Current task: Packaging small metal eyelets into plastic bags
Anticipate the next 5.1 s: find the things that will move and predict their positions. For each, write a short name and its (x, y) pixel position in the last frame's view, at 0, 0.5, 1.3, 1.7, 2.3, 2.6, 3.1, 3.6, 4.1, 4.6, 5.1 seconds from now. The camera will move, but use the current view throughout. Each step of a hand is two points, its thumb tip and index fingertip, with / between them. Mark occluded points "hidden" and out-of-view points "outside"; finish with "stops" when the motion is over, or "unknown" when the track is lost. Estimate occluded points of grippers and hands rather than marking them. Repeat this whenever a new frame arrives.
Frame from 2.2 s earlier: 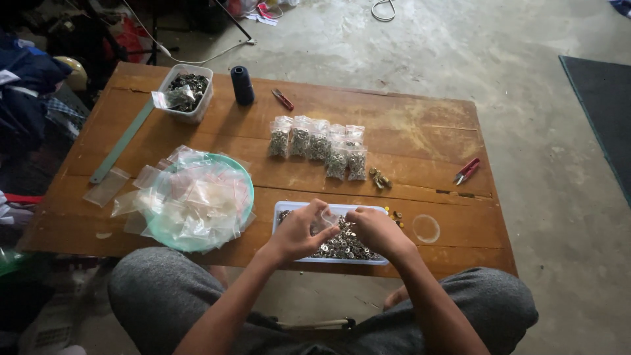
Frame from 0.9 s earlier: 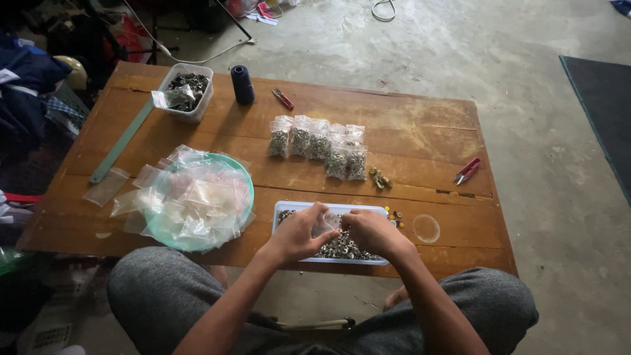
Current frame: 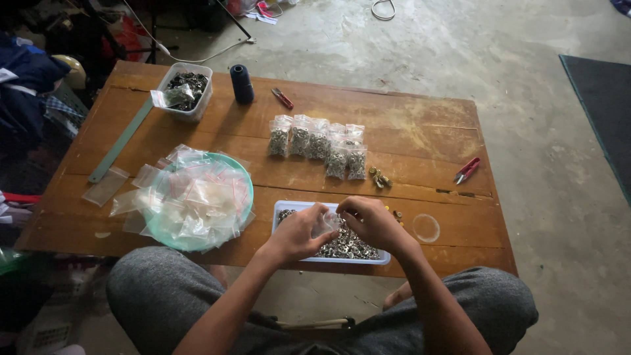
left hand: (336, 236)/(329, 215) (336, 238)/(329, 219) (339, 241)/(333, 223) (340, 242)/(334, 222) (341, 241)/(334, 224) (341, 238)/(333, 221) (342, 227)/(335, 210) (334, 225)/(333, 211) (335, 220)/(335, 208) (338, 226)/(331, 212) (346, 240)/(339, 235)

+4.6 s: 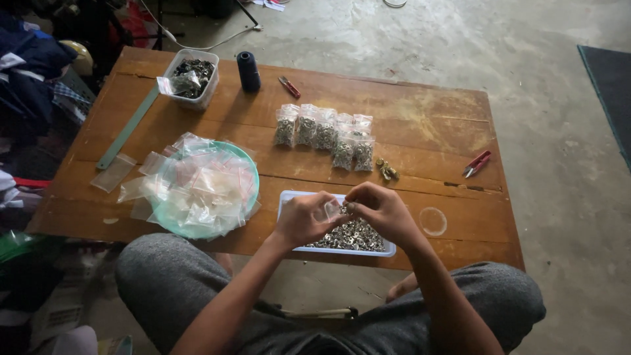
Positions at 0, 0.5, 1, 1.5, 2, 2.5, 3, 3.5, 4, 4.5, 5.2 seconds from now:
small clear plastic zip bag: (328, 211) (335, 225) (338, 227) (339, 224) (336, 222) (335, 221) (336, 228) (335, 228) (337, 228) (345, 232) (343, 222)
left hand: (343, 218)/(337, 203) (352, 232)/(344, 227) (355, 234)/(346, 229) (360, 229)/(348, 232) (359, 229)/(347, 230) (356, 217)/(350, 219) (354, 240)/(342, 231) (355, 237)/(355, 224) (347, 239)/(353, 222) (348, 254)/(354, 230) (347, 240)/(349, 227)
right hand: (347, 208)/(346, 198) (353, 218)/(345, 217) (349, 223)/(346, 219) (347, 220)/(340, 215) (346, 215)/(338, 211) (341, 221)/(338, 220) (339, 239)/(344, 239) (344, 236)/(337, 231) (346, 233)/(339, 234) (356, 229)/(351, 225) (354, 223)/(351, 219)

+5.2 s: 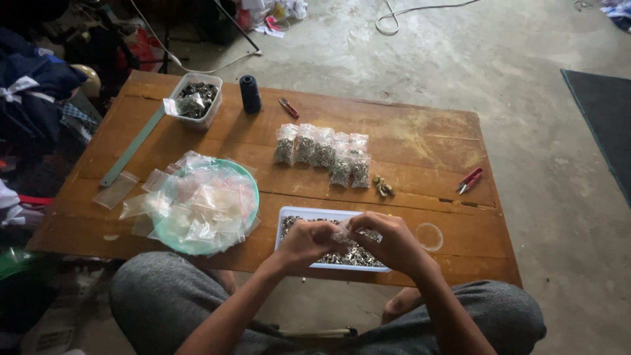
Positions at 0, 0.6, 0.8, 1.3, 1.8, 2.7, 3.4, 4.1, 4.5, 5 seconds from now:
small clear plastic zip bag: (341, 235) (341, 232) (339, 236) (339, 234) (338, 237) (339, 234) (330, 239) (327, 233) (323, 226) (322, 228)
left hand: (345, 253)/(347, 240) (345, 246)/(345, 236) (342, 251)/(344, 240) (346, 250)/(344, 239) (346, 255)/(346, 240) (344, 246)/(346, 237) (351, 255)/(346, 220) (345, 234)/(337, 227) (339, 229)/(332, 218) (341, 229)/(333, 219)
right hand: (352, 236)/(349, 231) (351, 235)/(352, 234) (349, 234)/(348, 233) (353, 235)/(350, 229) (354, 234)/(349, 228) (354, 232)/(350, 227) (346, 240)/(336, 233) (352, 222)/(351, 213) (350, 256)/(348, 245) (351, 244)/(341, 236)

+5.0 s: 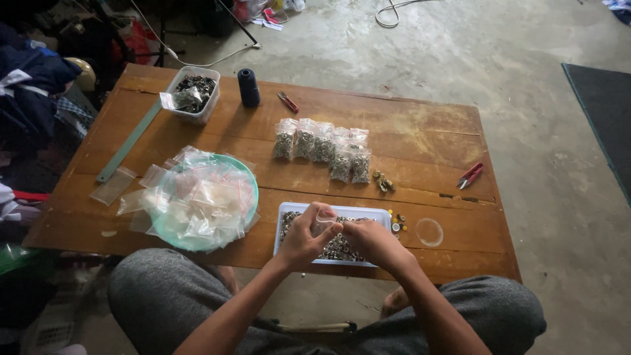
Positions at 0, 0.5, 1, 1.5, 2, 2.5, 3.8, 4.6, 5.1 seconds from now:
small clear plastic zip bag: (323, 224) (324, 223) (330, 225) (337, 243) (323, 241) (338, 241) (341, 234) (335, 238) (321, 229)
left hand: (343, 225)/(334, 215) (342, 226)/(330, 215) (345, 231)/(334, 222) (353, 254)/(343, 238) (341, 244)/(332, 233) (351, 249)/(339, 238) (359, 244)/(346, 229) (352, 242)/(346, 235) (338, 229)/(334, 221)
right hand: (352, 240)/(341, 232) (351, 239)/(348, 233) (353, 217)/(349, 210) (341, 229)/(341, 216) (345, 247)/(348, 233) (351, 240)/(350, 240) (346, 225)/(344, 219) (346, 222)/(349, 220) (325, 248)/(326, 243)

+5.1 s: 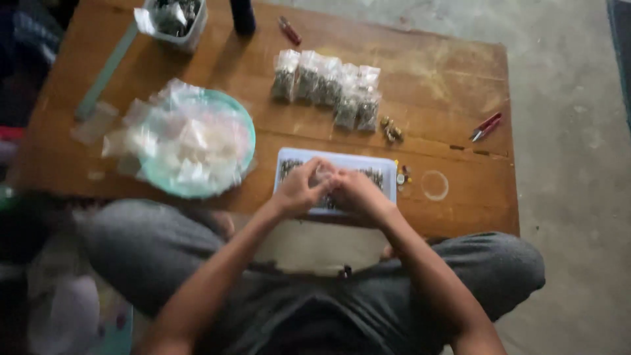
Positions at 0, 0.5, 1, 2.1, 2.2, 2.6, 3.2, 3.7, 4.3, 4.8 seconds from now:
left hand: (340, 176)/(336, 168) (345, 172)/(341, 167) (341, 178)/(337, 173) (334, 182)/(333, 175) (335, 184)/(333, 174) (335, 186)/(333, 178) (336, 190)/(330, 185) (334, 190)/(330, 184) (344, 183)/(332, 181) (338, 179)/(324, 166)
right hand: (326, 195)/(327, 190) (333, 188)/(344, 189) (333, 186)/(340, 183) (343, 171)/(344, 172) (343, 173)/(342, 171) (339, 183)/(334, 177) (344, 184)/(345, 179) (353, 198)/(344, 194) (337, 178)/(328, 161) (342, 194)/(347, 186)

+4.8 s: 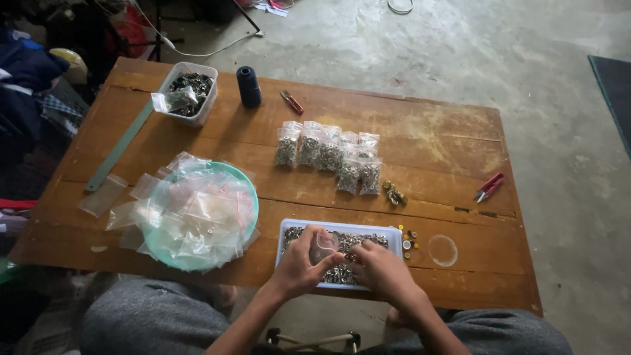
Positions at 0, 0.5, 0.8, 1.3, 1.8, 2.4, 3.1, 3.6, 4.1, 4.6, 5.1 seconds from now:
small clear plastic zip bag: (323, 248) (323, 250) (330, 255) (332, 258) (339, 258) (338, 261) (337, 257) (333, 258) (336, 259) (340, 257) (342, 261)
left hand: (342, 257)/(328, 241) (338, 254)/(331, 248) (347, 268)/(336, 255) (349, 270)/(342, 256) (350, 281)/(342, 269) (350, 281)/(340, 267) (348, 271)/(342, 268) (347, 270)/(341, 267) (351, 267)/(343, 266) (351, 270)/(341, 269) (356, 278)/(351, 262)
right hand: (347, 266)/(352, 256) (347, 259)/(348, 258) (347, 255)/(349, 250) (335, 266)/(336, 253) (345, 264)/(346, 253) (348, 260)/(347, 253) (349, 259)/(348, 253) (344, 265)/(343, 256) (346, 264)/(345, 255) (351, 262)/(351, 256) (353, 254)/(353, 253)

